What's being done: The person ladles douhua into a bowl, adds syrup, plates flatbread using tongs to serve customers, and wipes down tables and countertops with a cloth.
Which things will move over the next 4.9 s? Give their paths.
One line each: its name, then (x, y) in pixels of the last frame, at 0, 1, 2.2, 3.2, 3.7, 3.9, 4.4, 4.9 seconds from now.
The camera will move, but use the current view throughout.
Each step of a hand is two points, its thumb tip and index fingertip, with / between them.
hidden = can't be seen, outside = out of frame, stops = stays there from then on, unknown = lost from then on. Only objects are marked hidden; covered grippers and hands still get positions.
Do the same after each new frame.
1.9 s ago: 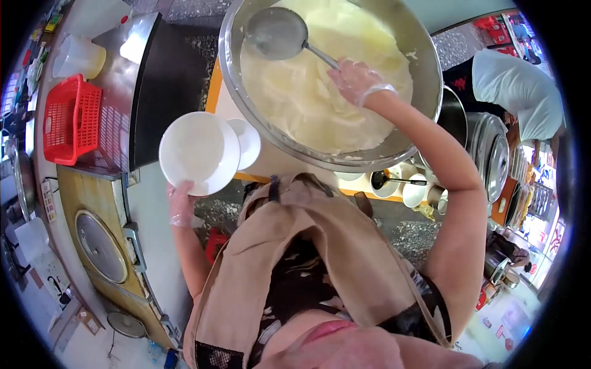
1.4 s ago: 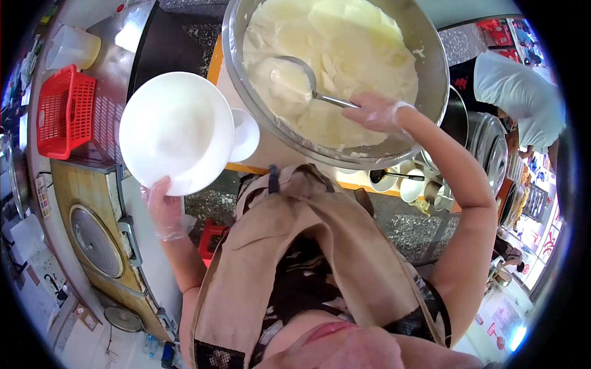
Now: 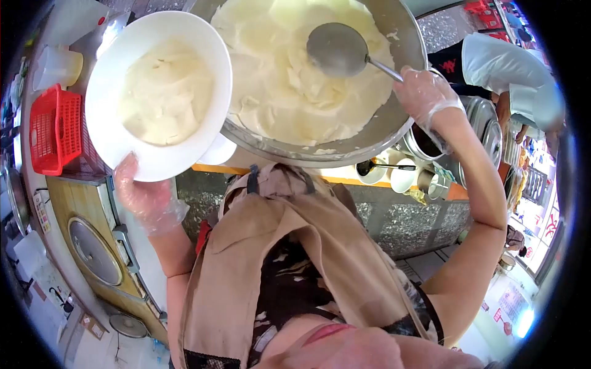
large flat metal ladle: (340, 51) (280, 90) outside (265, 95) (316, 52) (286, 57) (433, 174) (341, 157)
white serving bowl: (159, 95) (145, 127) (240, 93) (150, 123) (172, 116) (202, 121) (273, 142) (379, 201)
left hand: (128, 158)/(131, 128) (129, 190)/(126, 161) (202, 139)/(204, 102) (131, 187)/(132, 149) (154, 175)/(150, 143) (176, 172)/(183, 137) (220, 177)/(225, 143) (361, 240)/(355, 198)
right hand: (402, 86)/(409, 85) (337, 107)/(351, 104) (428, 80)/(437, 67) (329, 117)/(342, 114) (419, 118)/(445, 135) (415, 143)/(445, 164) (406, 219)/(409, 219) (354, 185)/(354, 186)

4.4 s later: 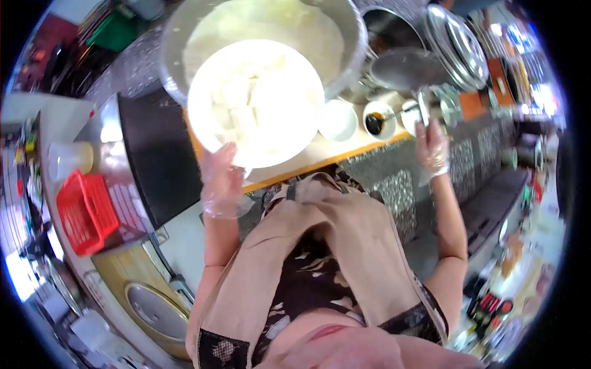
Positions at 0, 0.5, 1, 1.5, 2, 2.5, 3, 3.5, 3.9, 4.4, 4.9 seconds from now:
large flat metal ladle: (408, 70) (347, 124) (346, 121) (346, 121) (346, 121) (346, 121) hidden hidden hidden hidden hidden
white serving bowl: (256, 103) (379, 118) (432, 131) (450, 126) (447, 123) (453, 121) (482, 139) (514, 189) (517, 215) (519, 232) (516, 236)
small metal spoon: hidden (482, 124) (478, 113) (499, 116) (497, 112) (508, 112) hidden hidden hidden hidden hidden
small round steel pot lid: hidden (503, 254) (503, 254) (503, 254) (503, 254) (503, 254) (503, 254) (503, 254) (504, 254) (496, 266) (492, 259)
left hand: (225, 143)/(223, 124) (378, 151)/(354, 124) (436, 146)/(422, 133) (450, 132)/(440, 122) (447, 127)/(438, 121) (452, 123)/(444, 119) (483, 141)/(478, 133) (514, 188)/(513, 183) (520, 210)/(518, 209) (522, 226)/(520, 226) (520, 230)/(518, 229)
right hand: (416, 124)/(421, 125) (371, 143)/(372, 145) (457, 109)/(454, 115) (460, 120)/(458, 121) (461, 124)/(458, 125) (479, 129)/(477, 128) (482, 174)/(480, 175) (498, 239)/(496, 239) (508, 253)/(508, 254) (499, 269)/(497, 269) (502, 261)/(503, 262)

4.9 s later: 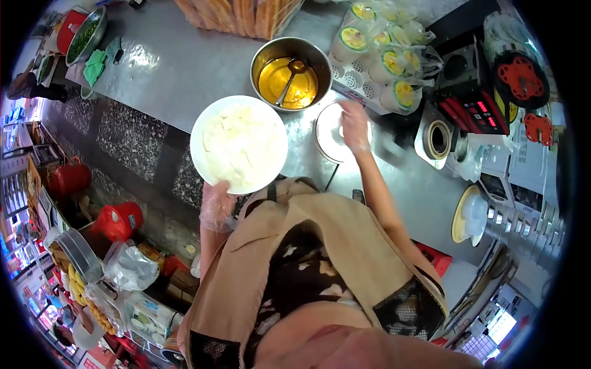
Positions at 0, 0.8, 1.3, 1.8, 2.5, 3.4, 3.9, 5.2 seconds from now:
white serving bowl: (239, 145) (224, 144) (241, 129) (256, 113) (262, 103) (250, 101) (215, 142) outside
small metal syrup ladle: (292, 76) (311, 90) (291, 84) (300, 71) (306, 68) (275, 77) (302, 86) hidden
left hand: (228, 184)/(220, 159) (224, 185)/(215, 160) (237, 163)/(229, 143) (250, 141)/(246, 122) (253, 133)/(249, 116) (246, 125)/(246, 112) (225, 152)/(228, 132) outside/(254, 368)
right hand: (345, 117)/(341, 105) (323, 83)/(325, 81) (318, 81)/(317, 80) (351, 63)/(346, 62) (322, 86)/(318, 77) (326, 118)/(314, 105) (330, 82)/(337, 71) (224, 368)/(230, 365)

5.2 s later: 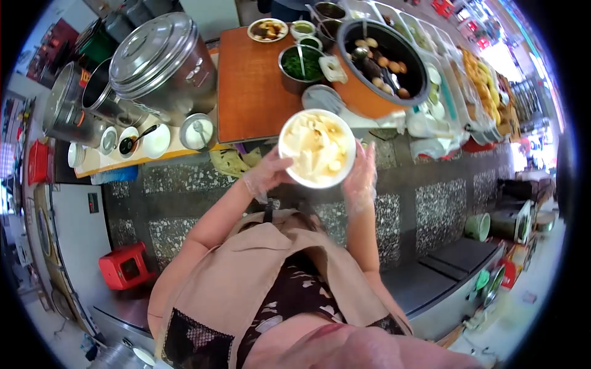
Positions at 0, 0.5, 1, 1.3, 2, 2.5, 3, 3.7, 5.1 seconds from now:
white serving bowl: (317, 149) (214, 28) (215, 26) (217, 33) (220, 34) (228, 18) outside outside hidden
left hand: (293, 159)/(298, 143) (221, 69)/(224, 67) (221, 63)/(222, 63) (225, 69)/(224, 69) (223, 61)/(224, 59) (228, 43)/(229, 44) (243, 18)/(245, 19) (265, 108)/(276, 102) (422, 300)/(422, 299)
right hand: (372, 147)/(351, 138) (270, 30)/(253, 41) (257, 29)/(245, 39) (255, 34)/(245, 46) (267, 30)/(252, 42) (275, 13)/(260, 25) outside/(280, 7) (274, 86)/(251, 94) (351, 355)/(339, 363)

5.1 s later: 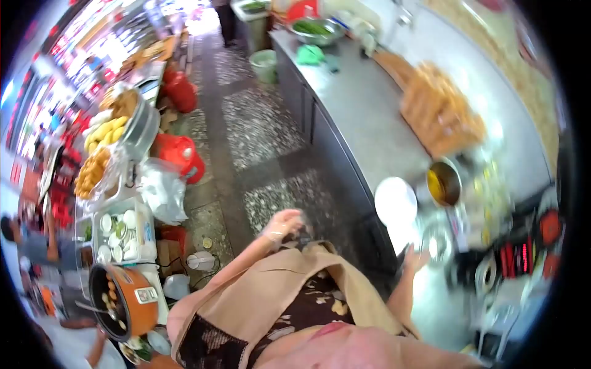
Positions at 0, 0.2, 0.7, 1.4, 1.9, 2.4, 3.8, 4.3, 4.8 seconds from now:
small round steel pot lid: (436, 245) (436, 245) (470, 225) (444, 184) (440, 186) (440, 186) hidden hidden hidden
left hand: (298, 218)/(301, 213) (316, 184)/(318, 181) (371, 173)/(371, 171) (323, 181)/(322, 178) (349, 175)/(348, 172) (324, 161)/(323, 159) (212, 68)/(211, 70) (198, 35)/(197, 35) (177, 37)/(175, 38)
right hand: (412, 244)/(427, 249) (395, 252)/(411, 252) (467, 250)/(468, 251) (457, 191)/(467, 192) (400, 186)/(410, 172) (377, 128)/(385, 117) (220, 42)/(219, 42) (205, 34)/(205, 35) (177, 35)/(180, 35)

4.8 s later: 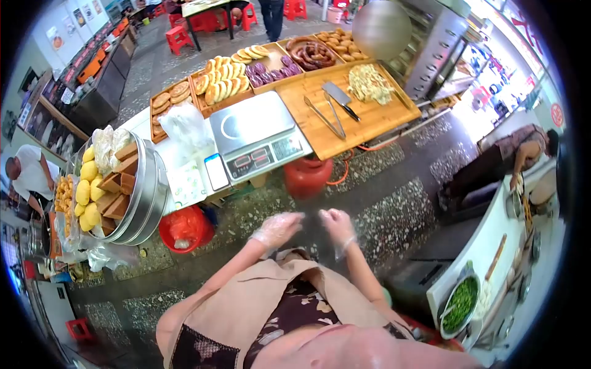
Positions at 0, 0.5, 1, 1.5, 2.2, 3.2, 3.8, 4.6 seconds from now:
left hand: (299, 229)/(302, 218) (270, 156)/(272, 152) (256, 140)/(255, 135) (263, 140)/(262, 136) (268, 139)/(267, 135) (268, 140)/(267, 137) stops
right hand: (322, 214)/(325, 224) (274, 149)/(279, 159) (266, 115)/(269, 124) (274, 116)/(278, 126) (272, 120)/(277, 129) (273, 121)/(277, 129) stops

